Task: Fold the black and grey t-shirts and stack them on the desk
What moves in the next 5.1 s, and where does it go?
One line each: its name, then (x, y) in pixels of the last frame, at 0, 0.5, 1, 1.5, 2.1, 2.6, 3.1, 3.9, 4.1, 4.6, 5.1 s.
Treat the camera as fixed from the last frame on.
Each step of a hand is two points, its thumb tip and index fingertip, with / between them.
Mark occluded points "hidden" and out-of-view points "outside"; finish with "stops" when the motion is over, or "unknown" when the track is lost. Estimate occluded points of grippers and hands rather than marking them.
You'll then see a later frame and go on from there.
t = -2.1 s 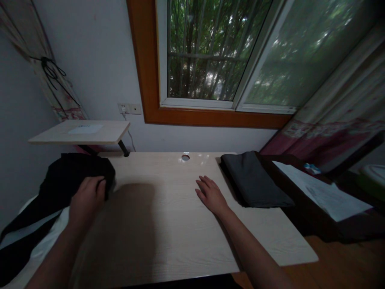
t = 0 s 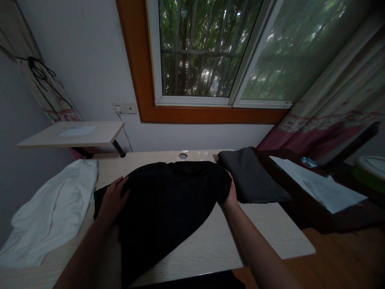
black Nike t-shirt: (161, 207) (162, 213) (156, 215) (148, 212) (167, 203) (169, 196) (165, 190) (156, 203) (158, 204) (179, 215) (164, 217)
left hand: (128, 190)/(128, 178) (155, 202)/(158, 188) (159, 184)/(158, 173) (143, 176)/(146, 171) (162, 194)/(162, 183) (178, 232)/(187, 215) (132, 178)/(132, 176) (117, 193)/(120, 188) (122, 190)/(129, 184) (144, 224)/(147, 226) (150, 181)/(152, 178)
right hand: (225, 175)/(223, 168) (209, 169)/(205, 163) (193, 177)/(191, 167) (189, 167)/(187, 171) (231, 148)/(230, 145) (218, 177)/(217, 171) (216, 193)/(211, 182) (200, 192)/(194, 184) (194, 203)/(187, 196) (211, 187)/(206, 187) (191, 192)/(184, 190)

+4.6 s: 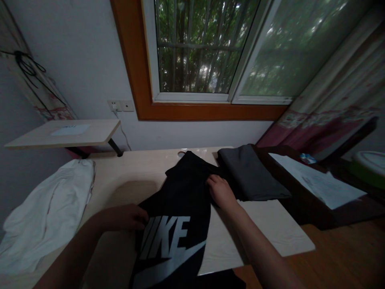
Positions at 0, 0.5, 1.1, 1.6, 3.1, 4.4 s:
black Nike t-shirt: (177, 215) (163, 217) (158, 215) (154, 211) (159, 210) (162, 219)
left hand: (141, 226)/(145, 228) (147, 180)/(149, 177) (116, 176)/(112, 177) (119, 179)/(116, 173) (152, 196)/(157, 194) (125, 216)/(138, 213)
right hand: (210, 186)/(205, 186) (190, 191)/(183, 189) (195, 179)/(189, 177) (197, 176)/(196, 174) (165, 190)/(169, 191) (191, 188)/(187, 186)

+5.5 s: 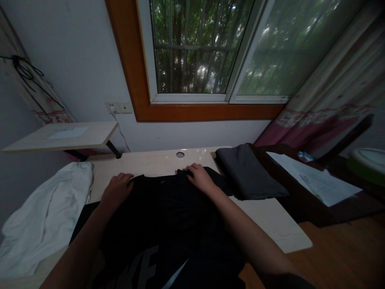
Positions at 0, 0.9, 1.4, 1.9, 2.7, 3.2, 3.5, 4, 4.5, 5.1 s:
black Nike t-shirt: (162, 233) (164, 228) (164, 227) (164, 228) (167, 225) (167, 225) (163, 222) (165, 223) stops
left hand: (132, 183)/(134, 179) (130, 174)/(131, 174) (132, 175)/(134, 176) (134, 176)/(134, 175) (125, 187)/(127, 174) (117, 183)/(119, 176) (113, 173)/(116, 167) (153, 179)/(150, 169) (142, 178)/(140, 168) (145, 176)/(146, 167)
right hand: (189, 176)/(185, 171) (194, 172)/(190, 170) (191, 171)/(187, 168) (180, 181)/(175, 173) (185, 176)/(182, 167) (186, 174)/(184, 165) (184, 174)/(180, 169) (180, 181)/(179, 171) (189, 176)/(189, 168) (190, 176)/(189, 168)

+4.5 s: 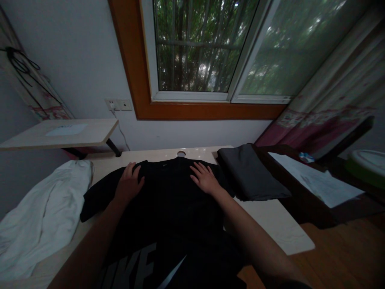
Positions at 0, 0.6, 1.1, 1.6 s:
right hand: (192, 176)/(191, 168) (192, 176)/(191, 168) (181, 173)/(182, 163) (199, 169)/(197, 162)

